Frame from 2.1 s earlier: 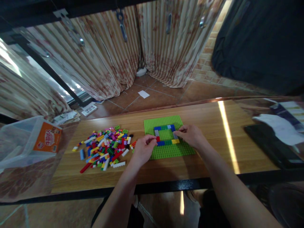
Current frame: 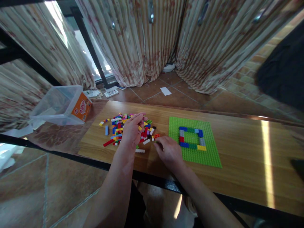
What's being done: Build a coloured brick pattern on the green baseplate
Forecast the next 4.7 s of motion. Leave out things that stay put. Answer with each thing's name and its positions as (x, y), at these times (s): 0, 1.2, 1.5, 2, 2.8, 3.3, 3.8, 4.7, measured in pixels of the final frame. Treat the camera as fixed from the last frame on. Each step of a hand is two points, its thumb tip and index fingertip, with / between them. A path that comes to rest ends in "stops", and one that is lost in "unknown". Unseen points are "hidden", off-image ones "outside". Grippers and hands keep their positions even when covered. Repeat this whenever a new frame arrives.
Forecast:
small yellow brick: (140, 128) (148, 130) (148, 130) (148, 130) (151, 132) hidden hidden hidden
small pale grey brick: (155, 142) (201, 136) (201, 136) (202, 136) (205, 136) (206, 137) (205, 136) (200, 136)
left hand: (144, 116)/(145, 115) (155, 118)/(155, 117) (155, 118)/(155, 116) (155, 118)/(155, 117) (158, 119)/(158, 118) (173, 132)/(175, 133) (177, 137)/(176, 134) (179, 140)/(177, 133)
right hand: (155, 144)/(155, 144) (204, 136)/(202, 137) (204, 136)/(201, 137) (205, 135)/(201, 136) (208, 136)/(204, 137) (208, 137)/(205, 137) (208, 137)/(204, 137) (203, 136)/(199, 137)

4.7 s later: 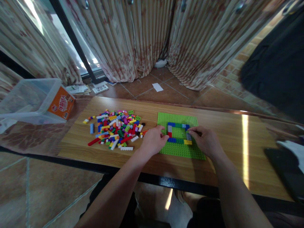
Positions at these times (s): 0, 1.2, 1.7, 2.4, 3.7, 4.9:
left hand: (167, 136)/(165, 130) (186, 144)/(188, 142) (186, 146)/(189, 138) (187, 149)/(190, 141) (183, 149)/(188, 140) (186, 149)/(188, 141)

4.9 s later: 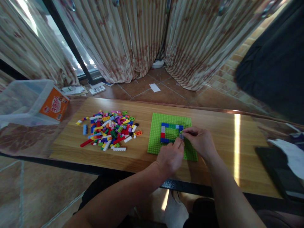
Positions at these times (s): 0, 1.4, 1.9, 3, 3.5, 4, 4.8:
right hand: (183, 133)/(181, 133) (182, 124)/(182, 125) (180, 124)/(181, 126) (182, 131)/(182, 133) (182, 132)/(182, 134) (182, 127)/(184, 130) (180, 128)/(183, 132)

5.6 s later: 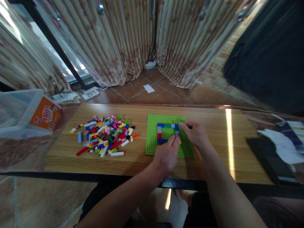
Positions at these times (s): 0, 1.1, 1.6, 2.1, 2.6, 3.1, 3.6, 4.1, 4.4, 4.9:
left hand: (173, 148)/(178, 138) (173, 137)/(176, 131) (165, 126)/(167, 120) (152, 128)/(155, 126) (152, 125)/(157, 129) (145, 121)/(152, 125) (150, 124)/(154, 125) (151, 125)/(155, 126) stops
right hand: (180, 124)/(181, 130) (179, 127)/(177, 126) (185, 124)/(179, 123) (183, 126)/(178, 122) (177, 129)/(174, 121) (182, 123)/(178, 122) (173, 128)/(173, 124) (174, 129)/(172, 125) (175, 128)/(173, 125) (175, 127)/(176, 123)

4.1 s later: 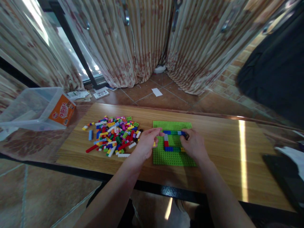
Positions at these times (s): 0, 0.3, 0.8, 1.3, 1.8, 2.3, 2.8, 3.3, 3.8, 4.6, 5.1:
left hand: (160, 130)/(164, 131) (160, 131)/(163, 131) (162, 131)/(165, 132) (164, 132)/(166, 133) (166, 136)/(169, 135) (166, 137)/(168, 134) (166, 137)/(169, 134) (166, 137)/(169, 134) (166, 137)/(168, 134) (167, 139)/(168, 134) (167, 140)/(168, 133)
right hand: (182, 136)/(180, 131) (184, 135)/(182, 132) (184, 134)/(184, 130) (185, 134)/(181, 132) (182, 134)/(181, 133) (183, 135)/(182, 132) (187, 140)/(185, 140) (187, 139)/(186, 142) (187, 139)/(187, 142) (186, 138)/(185, 134) (183, 138)/(184, 133)

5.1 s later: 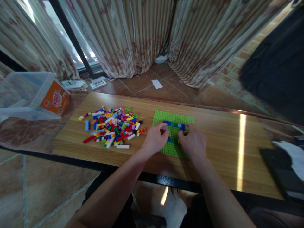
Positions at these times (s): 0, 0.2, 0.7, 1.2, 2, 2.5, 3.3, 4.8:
right hand: (183, 131)/(184, 126) (183, 131)/(184, 124) (183, 131)/(183, 125) (183, 131)/(183, 129) (182, 131)/(184, 129) (186, 128)/(186, 131) (185, 130)/(185, 133) (184, 130)/(184, 133)

